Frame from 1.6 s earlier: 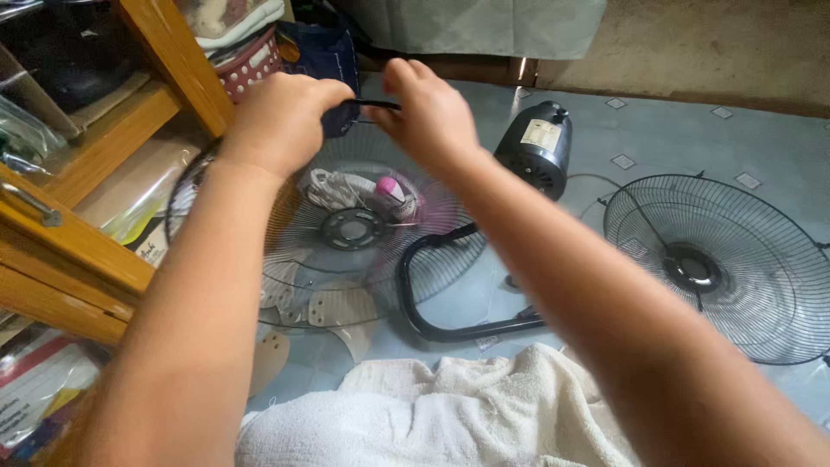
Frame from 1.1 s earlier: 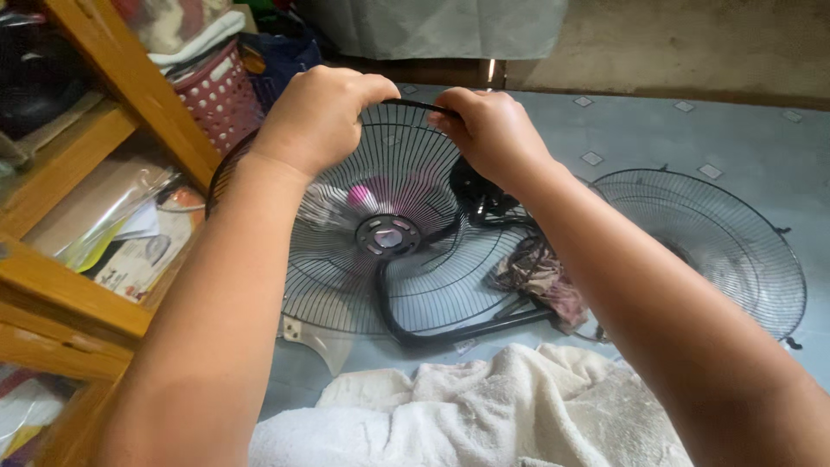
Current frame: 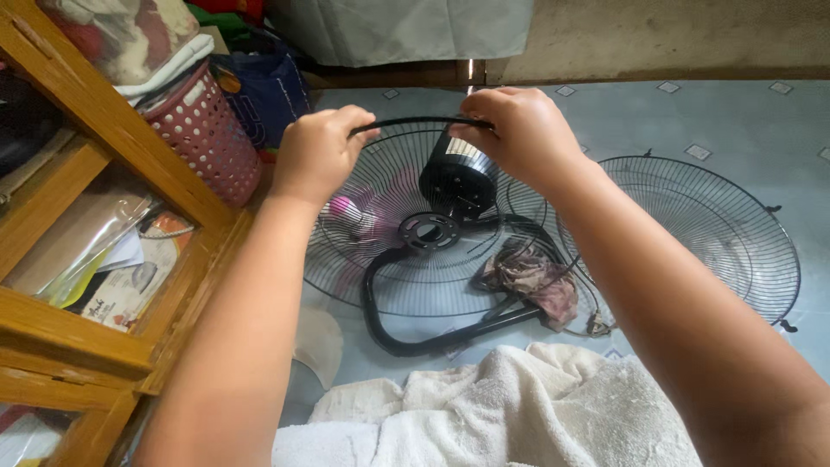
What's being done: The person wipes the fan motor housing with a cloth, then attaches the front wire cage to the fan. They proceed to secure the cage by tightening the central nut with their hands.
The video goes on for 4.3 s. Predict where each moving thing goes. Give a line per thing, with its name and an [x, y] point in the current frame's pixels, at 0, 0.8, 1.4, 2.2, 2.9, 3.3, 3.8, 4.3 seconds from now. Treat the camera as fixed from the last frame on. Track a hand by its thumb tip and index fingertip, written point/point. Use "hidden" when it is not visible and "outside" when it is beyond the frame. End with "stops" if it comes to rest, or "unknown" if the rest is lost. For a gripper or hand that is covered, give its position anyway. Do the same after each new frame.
black wire fan cage with open hub ring: [431, 223] [443, 215] [452, 203] [460, 197] [456, 196] [455, 195] [451, 196] [457, 192]
left hand: [377, 129]/[367, 118] [318, 161]/[316, 157] [321, 142]/[319, 121] [349, 133]/[351, 110] [387, 111]/[394, 81] [391, 98]/[410, 78] [400, 99]/[411, 77] [387, 95]/[393, 82]
right hand: [454, 132]/[467, 109] [554, 151]/[556, 142] [566, 114]/[569, 102] [543, 114]/[544, 96] [524, 110]/[522, 92] [487, 123]/[476, 66] [505, 121]/[485, 76] [556, 103]/[547, 78]

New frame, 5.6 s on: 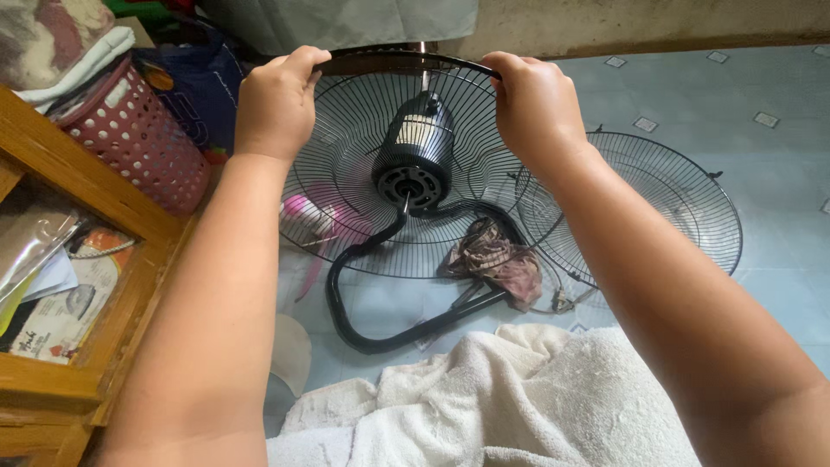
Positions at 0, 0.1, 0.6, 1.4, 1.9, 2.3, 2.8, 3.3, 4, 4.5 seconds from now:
left hand: [319, 66]/[323, 53] [316, 70]/[320, 57] [312, 73]/[315, 59] [314, 71]/[313, 62] [306, 81]/[303, 57] [335, 113]/[305, 55] [400, 163]/[402, 147] [420, 191]/[392, 177] [412, 197]/[391, 171] [412, 196]/[391, 172]
right hand: [496, 78]/[488, 62] [492, 75]/[485, 59] [490, 77]/[481, 62] [480, 72]/[475, 55] [501, 79]/[484, 58] [510, 82]/[486, 60] [511, 87]/[486, 64] [506, 83]/[491, 66] [487, 106]/[482, 59] [487, 116]/[480, 72]

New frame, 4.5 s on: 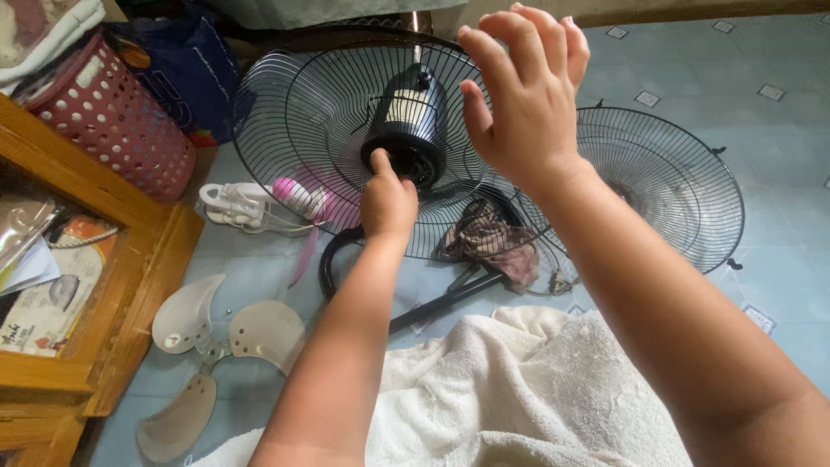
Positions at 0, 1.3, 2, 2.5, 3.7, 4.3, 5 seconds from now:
left hand: [401, 178]/[379, 153] [405, 176]/[382, 152] [408, 180]/[389, 154] [390, 176]/[387, 156] [403, 187]/[390, 154] stops
right hand: [478, 90]/[470, 41] [439, 214]/[420, 182] [437, 210]/[424, 183] [442, 207]/[427, 185] [433, 212]/[419, 178] stops

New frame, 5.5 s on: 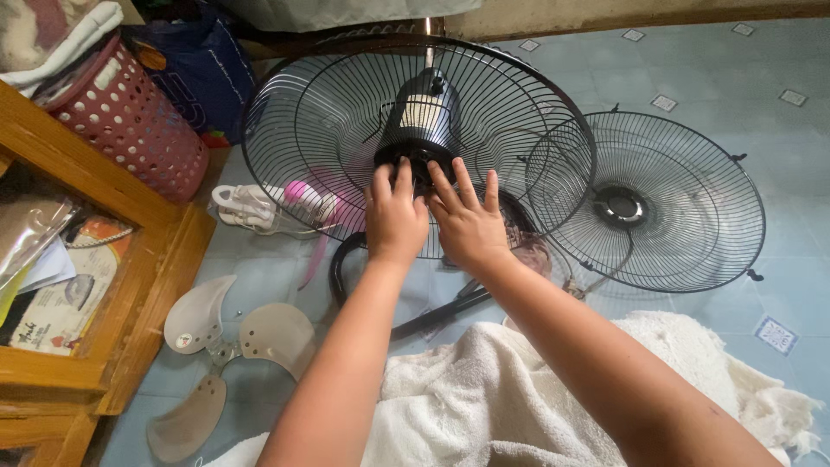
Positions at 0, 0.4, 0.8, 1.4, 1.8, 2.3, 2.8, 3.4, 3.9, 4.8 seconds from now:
black wire fan cage with open hub ring: [419, 150] [417, 150] [414, 151] [413, 145] [409, 146] [407, 146] [406, 139] [405, 143] stops
dirty pink cloth: [529, 253] [529, 253] [529, 253] [529, 253] [529, 253] [529, 253] [496, 233] [472, 241] [486, 261] [447, 231]
left hand: [421, 198]/[405, 159] [423, 196]/[419, 159] [431, 197]/[420, 156] [436, 205]/[420, 154] [435, 208]/[417, 157] [438, 207]/[416, 156] [442, 203]/[416, 155] [437, 203]/[415, 155] stops
right hand: [444, 224]/[432, 198] [448, 225]/[433, 197] [443, 230]/[436, 196] [460, 283]/[450, 260] [458, 288]/[459, 266] [454, 288]/[462, 265] [462, 268]/[481, 256] [402, 294]/[407, 265] [455, 299]/[459, 271] [457, 234]/[450, 214]

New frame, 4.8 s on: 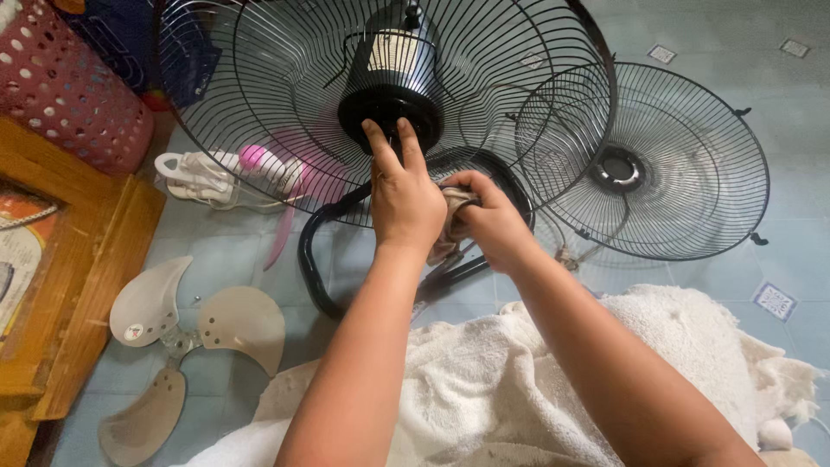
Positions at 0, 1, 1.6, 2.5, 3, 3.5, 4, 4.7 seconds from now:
black wire fan cage with open hub ring: [386, 106] [388, 107] [391, 105] [398, 105] [402, 107] [400, 115] [399, 117] [402, 110]
dirty pink cloth: [453, 218] [378, 306] stops
black plastic lock nut: hidden hidden hidden [443, 198] [435, 176] [418, 173] [413, 174] [412, 164]
left hand: [421, 172]/[398, 118] [413, 181]/[398, 120] [413, 182]/[397, 123] [415, 170]/[406, 123] [411, 150]/[409, 135] [410, 171]/[402, 130] [406, 169]/[398, 132] [404, 171]/[393, 151]
right hand: [450, 210]/[442, 187] [423, 271]/[421, 251] [423, 264]/[424, 253] [442, 216]/[443, 201] [432, 208]/[435, 186] [413, 207]/[414, 190] [434, 174]/[445, 135] [439, 137]/[424, 131]

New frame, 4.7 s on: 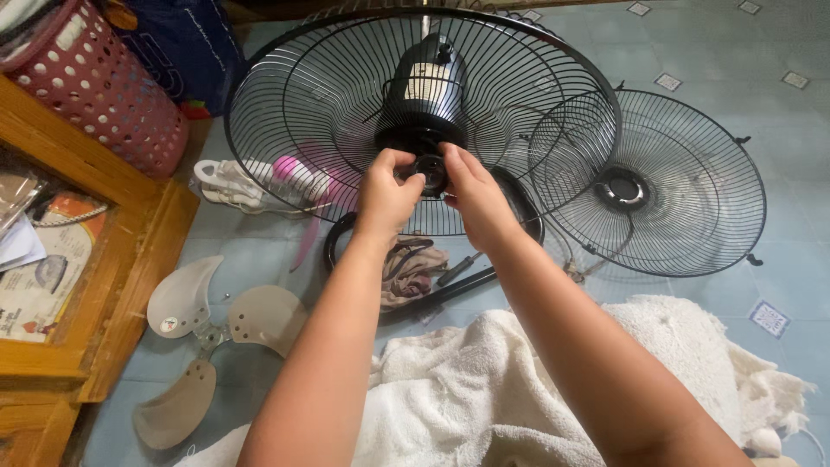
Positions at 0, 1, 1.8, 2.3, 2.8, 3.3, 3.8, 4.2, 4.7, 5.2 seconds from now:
black wire fan cage with open hub ring: [423, 126] [427, 125] [428, 125] [428, 128] [428, 130] [422, 132] [414, 132] [415, 137] [418, 143] [421, 133]
black fan motor on tubular stand: [423, 119] [423, 119] [423, 119] [423, 119] [423, 119] [423, 119] [423, 119] [403, 133] [425, 135] [428, 128]
black plastic lock nut: [429, 174] [412, 175] [418, 167] [420, 161] [412, 160] [410, 159] stops
left hand: [422, 179]/[412, 162] [405, 172]/[408, 151] [406, 151]/[393, 163] [404, 148]/[413, 160] [433, 154]/[404, 161] [436, 154]/[398, 153] [436, 152]/[396, 152] [431, 151]/[396, 151] [428, 152]/[396, 153] [427, 151]/[397, 158]
right hand: [455, 150]/[441, 145] [450, 150]/[434, 136] [455, 152]/[438, 139] [446, 153]/[430, 140] [450, 158]/[444, 139] [444, 108]/[437, 94] [423, 62]/[406, 47] [408, 47]/[388, 25] [425, 15]/outside outside

